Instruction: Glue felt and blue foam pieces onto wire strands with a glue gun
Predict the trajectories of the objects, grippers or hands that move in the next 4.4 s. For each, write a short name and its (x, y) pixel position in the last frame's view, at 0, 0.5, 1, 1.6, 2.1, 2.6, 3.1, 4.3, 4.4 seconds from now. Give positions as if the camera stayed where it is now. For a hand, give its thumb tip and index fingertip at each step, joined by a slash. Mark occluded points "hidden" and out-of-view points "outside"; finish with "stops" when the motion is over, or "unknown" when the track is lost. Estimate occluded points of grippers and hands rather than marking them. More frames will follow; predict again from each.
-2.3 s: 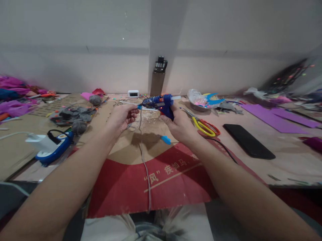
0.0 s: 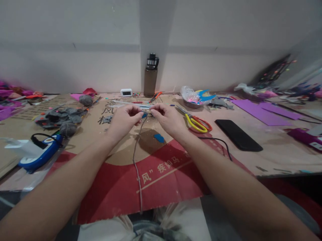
right hand: (151, 110)/(149, 111) (148, 115)/(148, 117) (149, 116)/(148, 118) (149, 112)/(150, 112) (148, 115)/(148, 115) (148, 118)/(149, 120) (145, 119)/(147, 121) (150, 119)/(151, 122) (149, 119)/(151, 122)

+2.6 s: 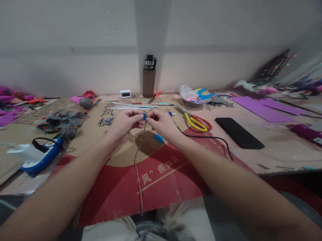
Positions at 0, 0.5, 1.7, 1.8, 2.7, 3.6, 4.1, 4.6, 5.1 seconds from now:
small blue foam piece on gray strand: (144, 117) (142, 119) (146, 120) (145, 120) (146, 122) (137, 111) (125, 104) (127, 106) (136, 109)
left hand: (146, 115)/(144, 116) (143, 116)/(142, 118) (148, 118)/(146, 119) (148, 118)/(146, 120) (147, 119)/(148, 118) (139, 109)/(138, 110) (126, 102)/(125, 104) (126, 103)/(127, 105) (135, 109)/(136, 109)
right hand: (146, 118)/(149, 121) (144, 120)/(147, 122) (149, 120)/(150, 123) (148, 120)/(150, 122) (151, 122)/(151, 124) (148, 121)/(149, 125) (145, 128)/(126, 113) (156, 187)/(143, 193) (135, 114)/(143, 112)

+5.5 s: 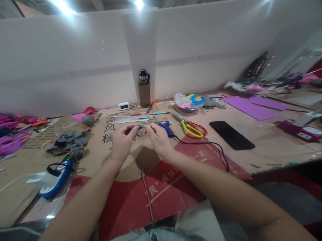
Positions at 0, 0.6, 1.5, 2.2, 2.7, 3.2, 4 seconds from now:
blue hot glue gun: (166, 127) (166, 127) (162, 124) (151, 122) (150, 124) stops
small blue foam piece on gray strand: (140, 127) (138, 126) (133, 125) (130, 124) stops
left hand: (139, 126)/(139, 126) (138, 125)/(137, 125) (131, 123)/(131, 124) (129, 122)/(129, 123) stops
right hand: (146, 126)/(145, 133) (140, 130)/(142, 142) (163, 130)/(165, 129) (150, 133)/(148, 129) stops

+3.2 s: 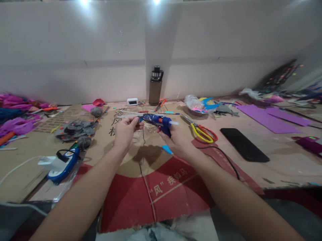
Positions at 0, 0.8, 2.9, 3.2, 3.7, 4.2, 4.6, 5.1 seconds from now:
blue hot glue gun: (161, 123) (160, 123) (176, 128) stops
left hand: (140, 117)/(140, 117) (139, 117)/(139, 117) (134, 114)/(133, 115) (137, 117)/(138, 115) (139, 116)/(139, 116) (143, 118)/(144, 115) (143, 118)/(144, 118) (142, 119)/(142, 120)
right hand: (160, 131)/(157, 127) (160, 133)/(157, 124) (145, 184)/(138, 182) (138, 122)/(146, 120) (143, 120)/(147, 119) (148, 116)/(146, 123) (148, 116)/(146, 126) (145, 119)/(149, 128)

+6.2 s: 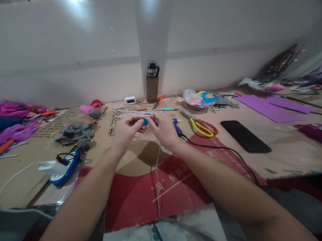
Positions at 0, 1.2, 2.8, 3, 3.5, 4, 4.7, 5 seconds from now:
blue hot glue gun: (176, 125) (176, 125) (176, 125) (176, 125) (166, 125) (170, 114) (158, 117) (156, 119)
small blue foam piece on gray strand: (145, 123) (146, 122) (136, 118) (132, 116) (129, 116) (134, 117) stops
left hand: (145, 120)/(145, 118) (141, 119)/(145, 119) (136, 117)/(136, 117) (131, 114)/(131, 114) (129, 114)/(129, 114) (134, 116)/(133, 116) stops
right hand: (147, 118)/(148, 122) (149, 119)/(149, 123) (142, 126)/(139, 128) (140, 132)/(137, 134) (168, 121)/(174, 122) (169, 123)/(169, 121) (156, 126)/(155, 122) (154, 127)/(153, 120)

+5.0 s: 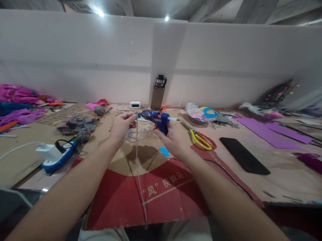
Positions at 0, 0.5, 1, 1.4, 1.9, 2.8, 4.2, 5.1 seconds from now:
blue hot glue gun: (159, 119) (159, 120) (159, 120) (160, 118) (170, 124) (175, 132) stops
small blue foam piece on gray strand: (139, 116) (140, 117) (140, 116) (140, 116) (139, 116) (146, 119) (148, 121) (144, 119)
left hand: (139, 115)/(138, 117) (141, 115)/(140, 117) (142, 115)/(141, 117) (140, 115)/(139, 118) (137, 116)/(138, 116) (147, 119)/(146, 119) (148, 120)/(149, 120) (144, 118)/(145, 119)
right hand: (156, 128)/(155, 121) (156, 129)/(155, 127) (156, 129)/(155, 126) (156, 129)/(156, 124) (169, 131)/(171, 129) (149, 118)/(149, 120) (150, 117)/(151, 122) (147, 119)/(149, 124)

